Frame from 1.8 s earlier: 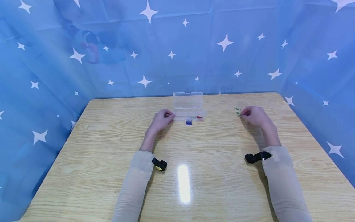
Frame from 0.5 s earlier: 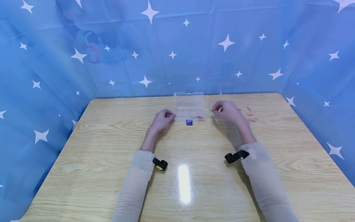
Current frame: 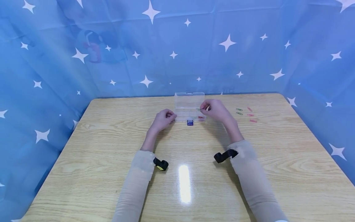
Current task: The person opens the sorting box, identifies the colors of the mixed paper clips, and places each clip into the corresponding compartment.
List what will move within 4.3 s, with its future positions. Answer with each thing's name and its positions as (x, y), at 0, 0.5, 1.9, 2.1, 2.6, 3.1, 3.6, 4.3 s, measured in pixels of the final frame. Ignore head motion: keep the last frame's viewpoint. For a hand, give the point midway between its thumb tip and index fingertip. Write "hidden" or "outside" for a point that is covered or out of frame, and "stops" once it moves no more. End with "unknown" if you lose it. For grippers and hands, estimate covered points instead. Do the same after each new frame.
green paper clip: (199, 110) (194, 117) stops
right hand: (205, 110) (201, 113) (219, 106) (223, 105) (232, 104) (241, 107) (244, 112) (244, 114)

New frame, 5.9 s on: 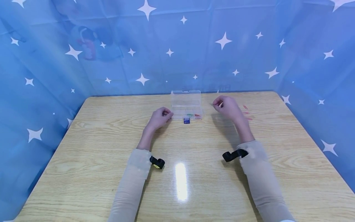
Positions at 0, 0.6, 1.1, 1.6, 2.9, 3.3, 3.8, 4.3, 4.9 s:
green paper clip: (211, 105) (198, 105) (192, 110) (190, 114) hidden hidden hidden hidden hidden
right hand: (218, 105) (206, 106) (199, 110) (196, 113) (211, 104) (220, 101) (229, 101) (239, 103) (241, 107)

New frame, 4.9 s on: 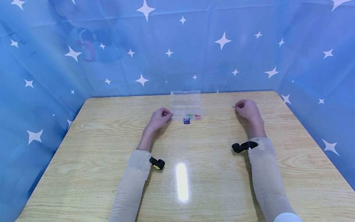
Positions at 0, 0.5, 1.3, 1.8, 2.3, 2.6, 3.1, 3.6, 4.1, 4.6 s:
green paper clip: (234, 107) (233, 107) (232, 104) (225, 100) (213, 101) (205, 102) (194, 108) (190, 113) hidden hidden
right hand: (241, 107) (241, 108) (239, 104) (232, 101) (220, 101) (212, 103) (201, 109) (196, 112) (197, 112) (203, 108)

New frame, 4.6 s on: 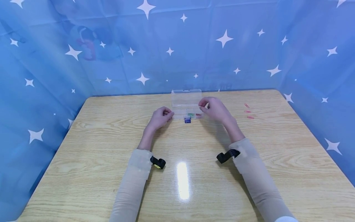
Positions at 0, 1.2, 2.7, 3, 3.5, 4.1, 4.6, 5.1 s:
pink paper clip: (250, 117) (250, 117) (250, 117) (249, 117) (247, 113) (238, 108) (228, 105) (214, 103)
right hand: (204, 107) (235, 102) (256, 117) (257, 117) (254, 115) (244, 109) (234, 106) (221, 104)

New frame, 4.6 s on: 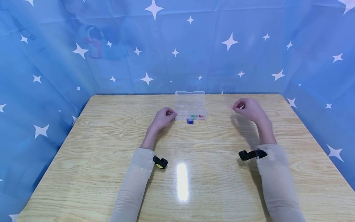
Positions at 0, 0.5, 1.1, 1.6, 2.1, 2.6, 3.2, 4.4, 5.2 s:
pink paper clip: (232, 108) (218, 105) (207, 107) (202, 108) (201, 111) hidden hidden hidden hidden
right hand: (238, 109) (224, 106) (213, 107) (207, 108) (206, 109) (210, 107) (221, 104) (245, 103) (255, 112)

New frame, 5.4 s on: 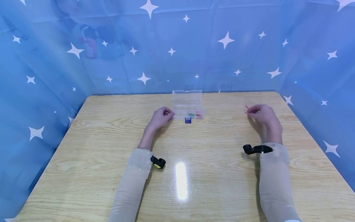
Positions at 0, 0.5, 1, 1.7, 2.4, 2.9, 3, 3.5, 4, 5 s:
pink paper clip: (247, 112) (247, 113) (244, 111) (234, 104) (217, 103) (207, 105) (205, 105) (198, 107) (198, 112) hidden
right hand: (253, 113) (253, 114) (250, 112) (240, 105) (223, 104) (213, 105) (211, 105) (205, 108) (204, 109) (221, 106)

